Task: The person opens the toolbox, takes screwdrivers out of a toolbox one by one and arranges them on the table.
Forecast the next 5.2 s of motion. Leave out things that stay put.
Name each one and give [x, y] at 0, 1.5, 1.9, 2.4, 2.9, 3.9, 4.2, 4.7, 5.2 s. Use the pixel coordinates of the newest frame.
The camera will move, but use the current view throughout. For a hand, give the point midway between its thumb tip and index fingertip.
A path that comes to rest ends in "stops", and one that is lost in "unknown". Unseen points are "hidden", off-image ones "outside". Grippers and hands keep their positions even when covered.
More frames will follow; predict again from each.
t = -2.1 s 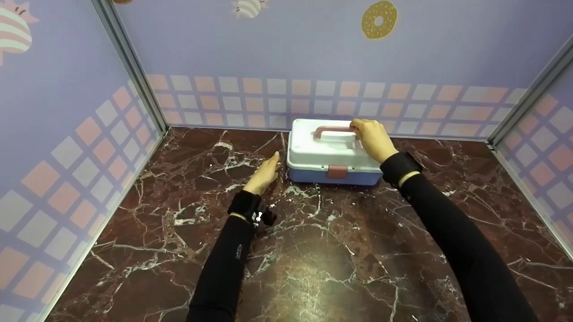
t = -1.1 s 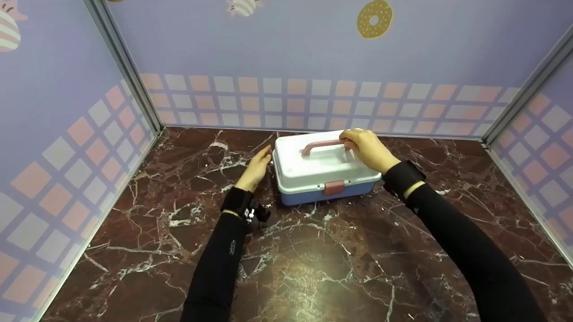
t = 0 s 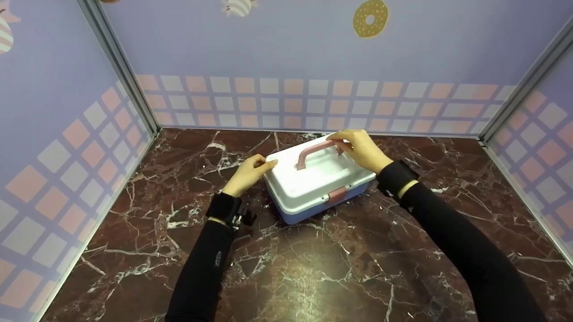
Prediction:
white and blue toolbox with pink handle: [319, 179] [313, 178] [306, 179] [302, 185] [302, 185] [309, 188] [314, 188] stops
left hand: [270, 162] [268, 157] [267, 164] [269, 177] [275, 186] [293, 195] [300, 197] stops
right hand: [329, 138] [365, 156] [355, 150] [345, 149] [340, 149] [337, 181] [339, 178] stops

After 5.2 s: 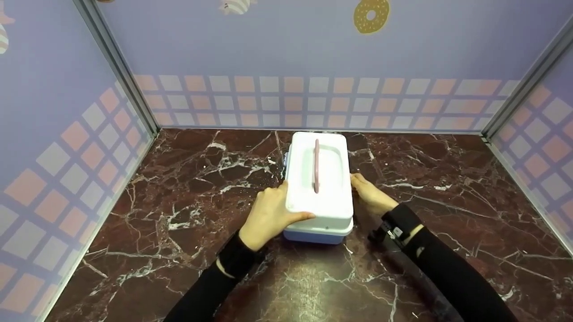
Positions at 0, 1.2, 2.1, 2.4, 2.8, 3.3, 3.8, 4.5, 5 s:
right hand: [342, 173] [349, 169] [353, 173] [353, 178] [351, 178] [356, 172] [350, 180] [349, 178] [345, 172]

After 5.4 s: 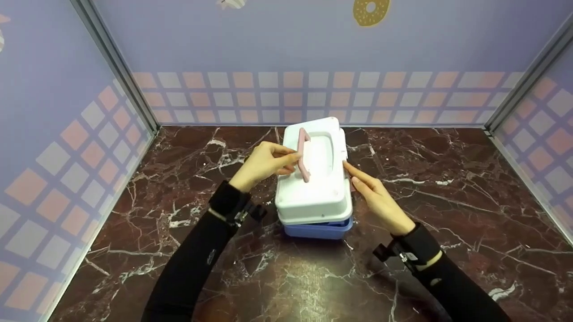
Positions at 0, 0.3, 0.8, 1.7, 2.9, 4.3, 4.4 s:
white and blue toolbox with pink handle: [315, 182] [315, 182] [313, 180] [312, 180] [303, 180] [290, 184] [290, 184]
left hand: [297, 153] [296, 156] [285, 155] [265, 153] [230, 161] [223, 176] [224, 178]
right hand: [344, 167] [344, 166] [347, 165] [348, 196] [344, 202] stops

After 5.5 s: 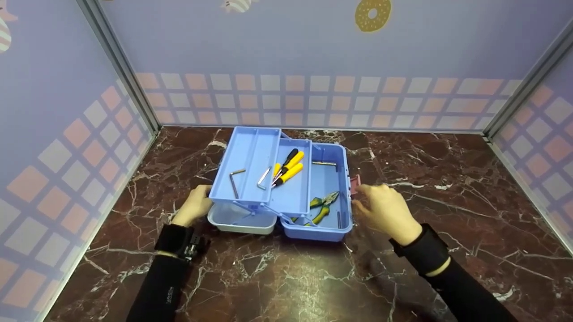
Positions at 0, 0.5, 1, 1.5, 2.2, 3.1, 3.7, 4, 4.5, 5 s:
yellow screwdriver with black collar: [285, 178] [285, 178] [285, 178] [285, 178] [285, 181] [287, 180] [304, 168] [311, 158] [340, 148] [375, 152]
right hand: [350, 191] [315, 166] [292, 168] [291, 171] [291, 172] [297, 167] [312, 153] [322, 151] [347, 154] [374, 163]

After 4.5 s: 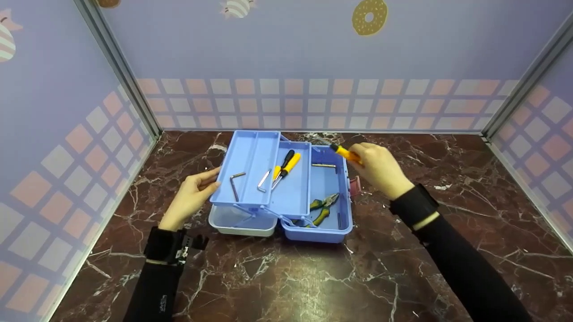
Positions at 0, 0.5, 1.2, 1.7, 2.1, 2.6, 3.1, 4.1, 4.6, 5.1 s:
yellow screwdriver with black collar: [338, 150] [373, 154] [392, 177] [382, 193] stops
right hand: [346, 156] [373, 165] [390, 185] [384, 200] [381, 198] [380, 198] [381, 180] [333, 158] [301, 162] [289, 166]

